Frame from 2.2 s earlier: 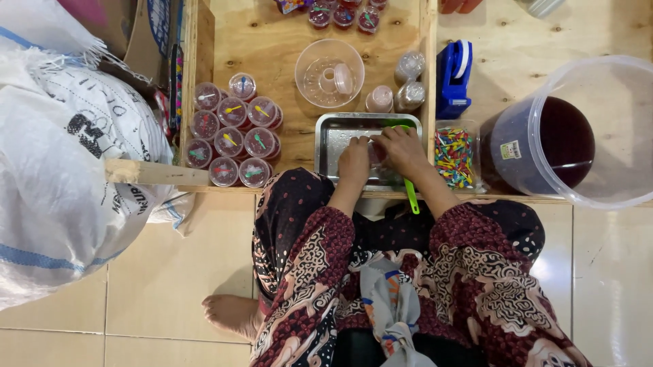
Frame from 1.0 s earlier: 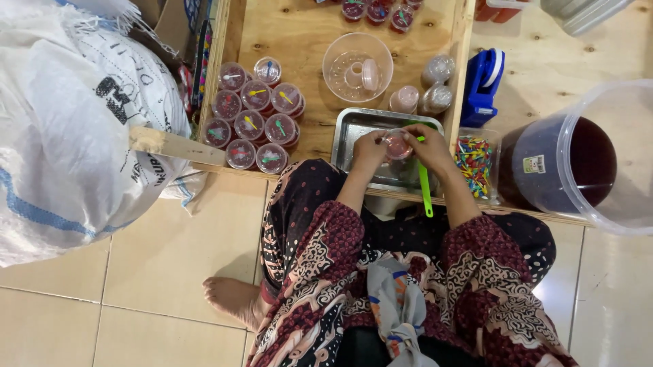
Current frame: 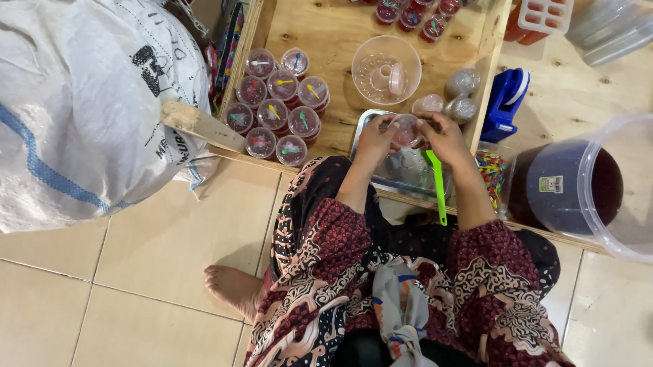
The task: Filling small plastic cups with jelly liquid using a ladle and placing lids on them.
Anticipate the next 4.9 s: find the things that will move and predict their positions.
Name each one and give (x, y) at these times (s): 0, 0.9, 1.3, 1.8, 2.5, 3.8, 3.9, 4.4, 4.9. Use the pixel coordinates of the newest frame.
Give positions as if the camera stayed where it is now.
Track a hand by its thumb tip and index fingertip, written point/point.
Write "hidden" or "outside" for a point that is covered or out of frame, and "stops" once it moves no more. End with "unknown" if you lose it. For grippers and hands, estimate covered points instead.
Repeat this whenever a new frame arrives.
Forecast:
lidded cup of red jelly: (405, 131) (401, 155) (416, 160) (420, 161) (420, 160) (411, 156) (410, 156) (411, 158) (407, 138)
tiny green plastic spoon: hidden hidden hidden hidden hidden (416, 154) (414, 154) (411, 156) (407, 136)
left hand: (397, 125)/(395, 120) (394, 150)/(393, 144) (420, 152)/(417, 133) (476, 187)/(491, 169) (435, 158)/(444, 137) (397, 168)/(391, 144) (403, 167)/(388, 151) (411, 167)/(400, 160) (399, 151)/(389, 137)
right hand: (418, 122)/(416, 117) (410, 154)/(410, 145) (472, 165)/(475, 158) (482, 180)/(490, 177) (499, 170)/(496, 163) (428, 150)/(428, 145) (429, 150)/(427, 144) (420, 155)/(419, 151) (421, 132)/(419, 129)

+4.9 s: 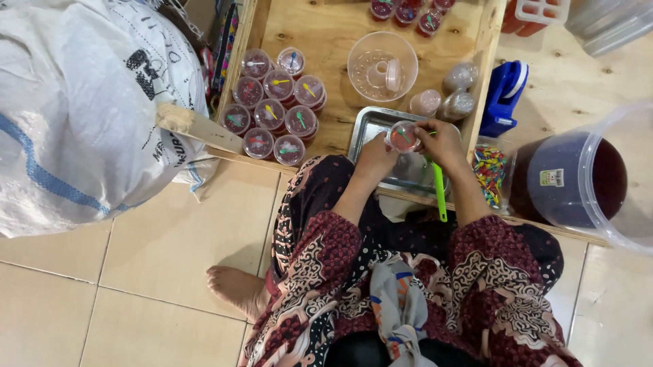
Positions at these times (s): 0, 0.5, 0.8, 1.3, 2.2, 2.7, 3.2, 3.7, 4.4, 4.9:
lidded cup of red jelly: (404, 137) (379, 106) (349, 67) (301, 48) (298, 51) stops
tiny green plastic spoon: (403, 135) (376, 105) (346, 65) (298, 44) (296, 48) stops
left hand: (395, 150)/(385, 136) (356, 102)/(325, 81) (304, 88)/(278, 85) (297, 85)/(277, 83) (297, 78)/(275, 74) (300, 77)/(278, 73) (300, 75)/(280, 71) (304, 75)/(283, 68) (399, 119)/(406, 112) (423, 153)/(420, 136)
right hand: (417, 131)/(416, 128) (389, 99)/(390, 96) (360, 57)/(360, 53) (309, 35)/(309, 34) (304, 40)/(307, 40) (304, 40)/(307, 38) (304, 40)/(307, 38) (311, 39)/(316, 36) (393, 181)/(390, 169) (411, 188)/(409, 178)

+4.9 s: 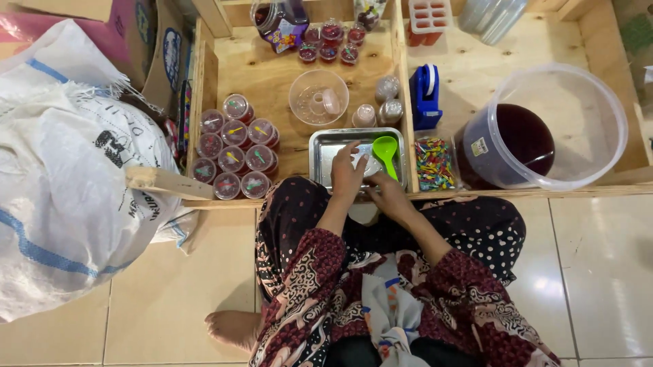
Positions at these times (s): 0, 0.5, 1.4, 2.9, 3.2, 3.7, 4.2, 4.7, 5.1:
bright green ladle: (389, 163) (389, 163) (389, 163) (389, 163) (405, 163) (431, 162) (561, 149) (521, 131) (532, 153)
small clear plastic cup: hidden hidden hidden (369, 151) (369, 151) (358, 152) (382, 158) stops
left hand: (366, 157)/(358, 143) (354, 142)/(345, 135) (346, 138)/(343, 131) (367, 151)/(364, 151) (366, 147)/(365, 153) (372, 160)/(349, 141) (396, 168)/(376, 141) stops
right hand: (369, 190)/(364, 183) (370, 126)/(369, 109) (362, 123)/(361, 104) (393, 205)/(403, 182) (409, 183)/(413, 169) (470, 174)/(456, 171) (591, 155)/(587, 153) (526, 127)/(525, 126) (530, 152)/(533, 157)

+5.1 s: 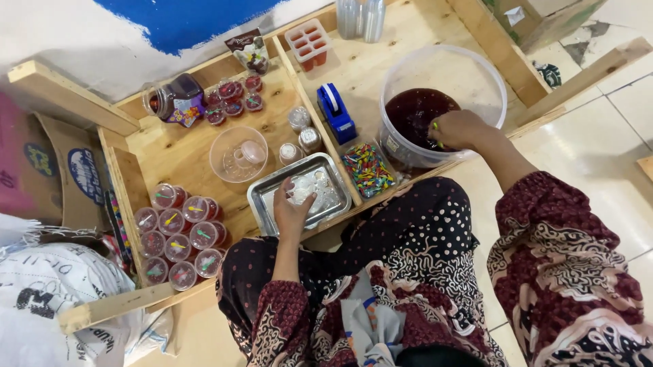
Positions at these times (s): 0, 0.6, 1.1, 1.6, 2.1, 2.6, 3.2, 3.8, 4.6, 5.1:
bright green ladle: (436, 131) (437, 95) (420, 121) (439, 115) (481, 103) (481, 112) (469, 102) (469, 107) (465, 108) (453, 122)
small clear plastic cup: (298, 191) (296, 193) (296, 194) (300, 190) (411, 113) (423, 115) stops
left hand: (316, 197)/(288, 178) (314, 196)/(285, 180) (312, 196)/(286, 182) (317, 188)/(292, 173) (425, 126)/(400, 94) (437, 126)/(414, 100) (438, 125)/(412, 100) (435, 126)/(409, 99) stops
right hand: (428, 133)/(436, 135) (440, 105)/(443, 100) (435, 121)/(433, 119) (448, 110)/(451, 108) (532, 103)/(513, 104) (529, 123)/(511, 122) (489, 120)/(485, 116) (499, 105)/(491, 105) (483, 149)/(483, 140) (460, 121)/(462, 115)

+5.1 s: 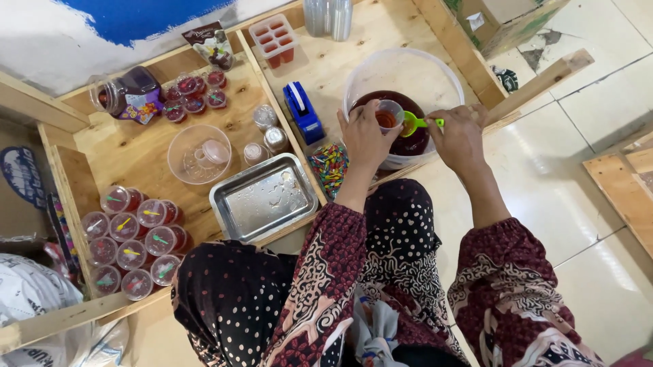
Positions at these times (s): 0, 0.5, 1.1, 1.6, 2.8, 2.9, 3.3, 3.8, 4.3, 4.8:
bright green ladle: (420, 122) (451, 99) (423, 115) (423, 114) (425, 114) (420, 115) (429, 106) (423, 121) (447, 99) (414, 120)
right hand: (426, 121)/(427, 116) (493, 100)/(480, 104) (443, 161)/(443, 150) (437, 119)/(437, 117) (450, 149)/(448, 145) (439, 166)/(440, 154) (447, 122)/(445, 121) (440, 115)/(441, 115) (485, 113)/(477, 111) (431, 170)/(432, 157)

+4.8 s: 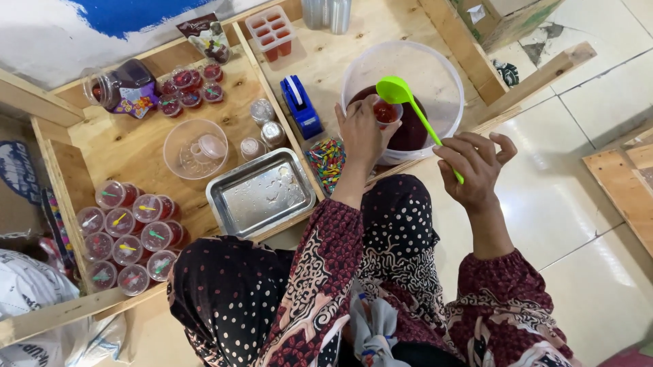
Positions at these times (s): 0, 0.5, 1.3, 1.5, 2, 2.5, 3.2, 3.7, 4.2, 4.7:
bright green ladle: (417, 112) (422, 113) (445, 100) (426, 112) (430, 106) (436, 109) (436, 107) (441, 120) (435, 129) (337, 166)
small clear plastic cup: (386, 111) (386, 111) (387, 110) (386, 111) (387, 111) (389, 110) (387, 111) (392, 108) (340, 121) (257, 184)
left hand: (399, 122)/(375, 97) (400, 123)/(376, 97) (399, 123)/(376, 96) (399, 123)/(375, 99) (402, 123)/(377, 98) (403, 123)/(378, 97) (401, 123)/(377, 97) (405, 119)/(383, 96) (357, 135)/(330, 104) (274, 190)/(248, 172)
right hand: (434, 163)/(435, 150) (430, 114)/(431, 109) (485, 119)/(476, 119) (449, 154)/(448, 144) (444, 113)/(443, 111) (462, 104)/(459, 105) (445, 162)/(447, 148) (452, 148)/(448, 145) (484, 154)/(472, 148) (374, 178)/(373, 175)

